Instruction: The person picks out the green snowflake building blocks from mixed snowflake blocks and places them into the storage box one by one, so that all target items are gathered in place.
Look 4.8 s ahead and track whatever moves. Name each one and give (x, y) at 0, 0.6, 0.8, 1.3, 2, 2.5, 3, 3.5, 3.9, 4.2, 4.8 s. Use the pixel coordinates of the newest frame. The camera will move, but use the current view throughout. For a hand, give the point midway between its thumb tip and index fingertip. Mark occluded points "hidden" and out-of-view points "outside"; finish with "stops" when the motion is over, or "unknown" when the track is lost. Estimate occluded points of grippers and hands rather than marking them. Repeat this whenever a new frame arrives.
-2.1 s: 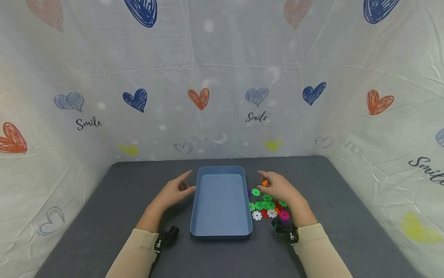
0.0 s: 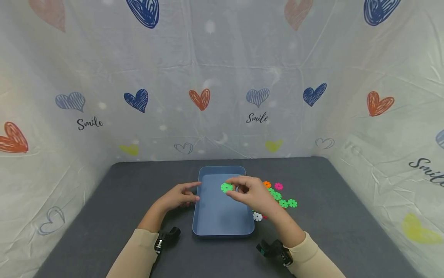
green snowflake block: (227, 188) (205, 212) (204, 215) (202, 230) stops
green snowflake block: (271, 191) (271, 191) (271, 191) (271, 191) (271, 191) (271, 191) (271, 191) (271, 191) (271, 191) (270, 191) (264, 175)
right hand: (224, 190) (202, 212) (201, 216) (201, 229) (206, 223) (227, 195) (253, 178) (266, 183) (269, 192) (270, 193) (263, 178)

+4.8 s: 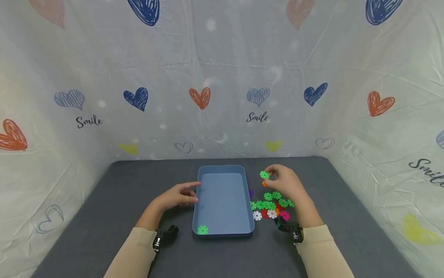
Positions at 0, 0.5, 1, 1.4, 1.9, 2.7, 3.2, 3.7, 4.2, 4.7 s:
green snowflake block: (264, 175) (240, 180) (213, 199) (204, 213) (204, 219) stops
green snowflake block: (253, 205) (253, 205) (253, 205) (253, 205) (253, 205) (253, 205) (253, 205) (254, 203) (258, 194) (247, 181)
right hand: (263, 177) (238, 183) (212, 202) (201, 214) (204, 218) (230, 191) (249, 194) (252, 205) (257, 198) (243, 183)

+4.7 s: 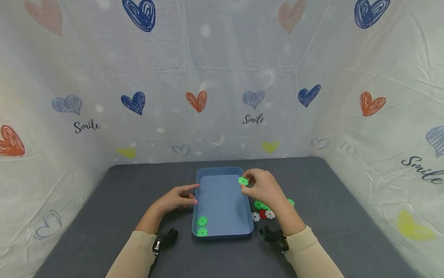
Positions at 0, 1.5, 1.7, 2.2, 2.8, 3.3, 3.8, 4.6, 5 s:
green snowflake block: (243, 181) (206, 212) (203, 211) stops
green snowflake block: (266, 197) (266, 197) (266, 197) (266, 197) (266, 197) (266, 196) (264, 193) (259, 184) (242, 173)
right hand: (240, 184) (208, 211) (207, 211) (223, 194) (263, 194) (264, 198) (264, 194) (257, 183) (241, 173)

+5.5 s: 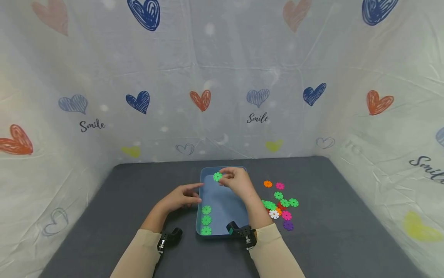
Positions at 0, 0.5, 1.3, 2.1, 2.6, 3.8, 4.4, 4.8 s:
green snowflake block: (218, 177) (208, 190) (207, 200) stops
green snowflake block: (278, 195) (278, 195) (278, 195) (278, 195) (279, 194) (264, 174) (234, 172) (217, 177)
right hand: (218, 177) (208, 190) (207, 198) (248, 180) (278, 195) (264, 174) (233, 171) (217, 177)

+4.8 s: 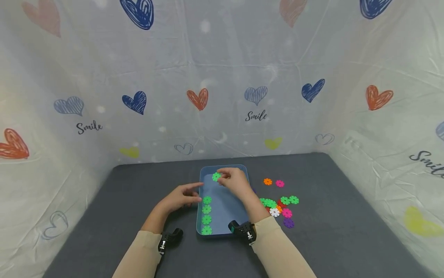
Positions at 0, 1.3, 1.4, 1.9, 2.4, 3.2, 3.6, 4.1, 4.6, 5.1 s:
green snowflake block: (216, 177) (207, 191) stops
green snowflake block: (262, 201) (262, 201) (262, 201) (262, 201) (262, 201) (261, 191) (250, 184) (227, 202) (218, 227) (217, 229)
right hand: (216, 176) (207, 191) (208, 191) (241, 183) (262, 202) (260, 195) (248, 187) (224, 203) (215, 228) (218, 231)

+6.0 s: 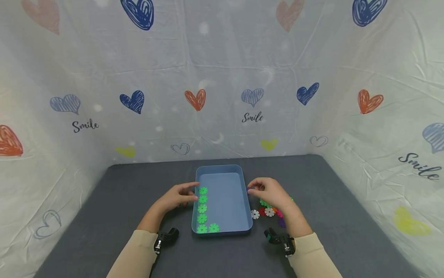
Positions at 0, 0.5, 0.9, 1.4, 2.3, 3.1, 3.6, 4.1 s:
green snowflake block: hidden hidden hidden (270, 201) (234, 188) (213, 216) stops
right hand: (247, 191) (264, 202) (266, 204) (266, 203) (231, 189) (210, 216) (210, 214) (222, 198)

